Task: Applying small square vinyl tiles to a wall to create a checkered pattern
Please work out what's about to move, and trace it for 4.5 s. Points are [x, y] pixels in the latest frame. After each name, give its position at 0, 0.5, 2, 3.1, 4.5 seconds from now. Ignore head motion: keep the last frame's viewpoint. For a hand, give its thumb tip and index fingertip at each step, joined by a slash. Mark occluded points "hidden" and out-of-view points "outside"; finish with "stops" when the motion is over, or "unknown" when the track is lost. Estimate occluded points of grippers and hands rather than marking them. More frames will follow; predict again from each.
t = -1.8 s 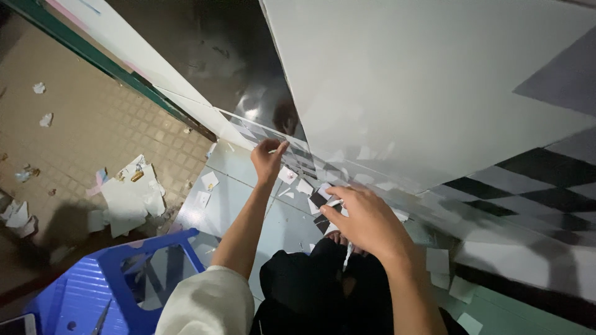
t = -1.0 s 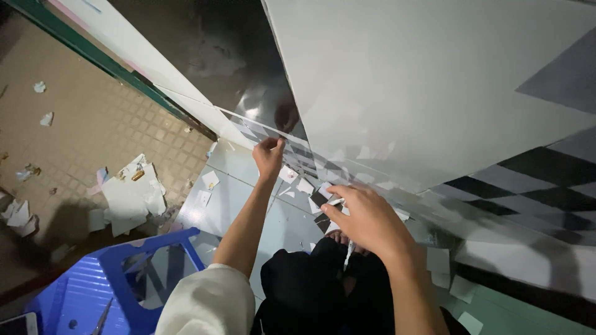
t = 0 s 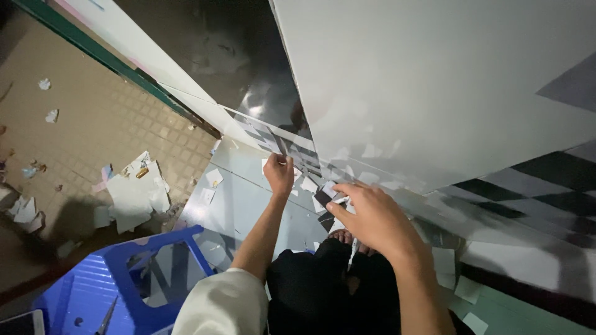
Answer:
black square vinyl tile: [323, 197] [323, 197] [552, 70] [572, 34] [563, 36]
left hand: [288, 157]/[285, 159] [298, 160]/[298, 165] [548, 40]/[522, 29] outside/[519, 7] outside/[509, 13]
right hand: [329, 204]/[334, 188] [325, 199]/[330, 186] outside outside outside

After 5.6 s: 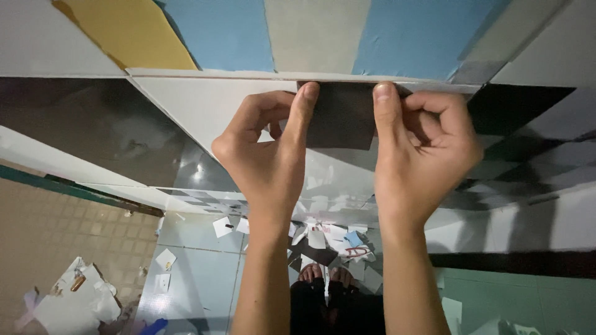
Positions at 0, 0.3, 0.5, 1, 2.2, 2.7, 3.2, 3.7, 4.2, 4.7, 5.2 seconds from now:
black square vinyl tile: [341, 114] [350, 112] [350, 106] hidden [341, 103] [340, 102] [342, 100] [351, 126] [351, 122] [343, 110] [343, 111]
left hand: [307, 87]/[301, 110] [306, 91]/[298, 109] [300, 99]/[295, 105] [301, 113]/[295, 107] [322, 107]/[293, 125] [315, 114]/[292, 132] [314, 118]/[295, 126] [331, 159]/[325, 170] [330, 126]/[314, 152] [321, 118]/[308, 143] [318, 114]/[311, 139]
right hand: [387, 88]/[399, 113] [389, 84]/[411, 104] [370, 83]/[388, 97] [291, 101]/[312, 111] [365, 109]/[391, 127] [360, 121]/[388, 130] [360, 136]/[387, 136] [369, 146]/[389, 137] [389, 116]/[393, 114] [383, 109]/[384, 109] [387, 104]/[386, 104]

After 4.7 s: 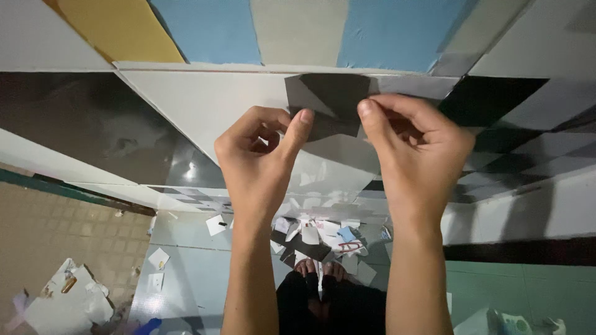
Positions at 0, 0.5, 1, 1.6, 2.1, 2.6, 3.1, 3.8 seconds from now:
left hand: [307, 112]/[295, 137] [304, 108]/[298, 133] [305, 100]/[300, 126] [311, 88]/[294, 131] [315, 94]/[294, 139] [302, 89]/[297, 103] [295, 82]/[289, 102] [303, 79]/[284, 118]
right hand: [367, 102]/[368, 103] [371, 97]/[370, 98] [371, 80]/[369, 108] [371, 76]/[369, 111] [371, 77]/[369, 110] [369, 78]/[372, 118] [370, 77]/[370, 113] [358, 87]/[364, 121]

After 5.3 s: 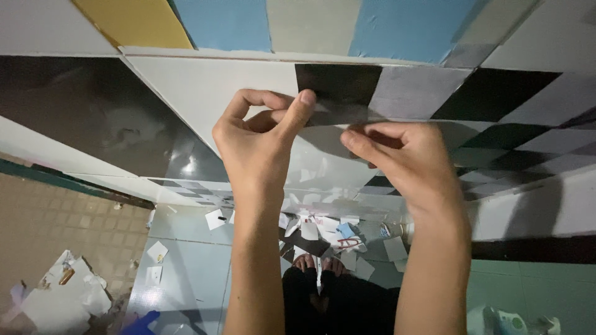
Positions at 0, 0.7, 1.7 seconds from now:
left hand: [308, 92]/[286, 112] [316, 87]/[289, 115] [314, 124]/[299, 124]
right hand: [344, 138]/[342, 136] [360, 99]/[351, 125] [362, 133]/[351, 114]

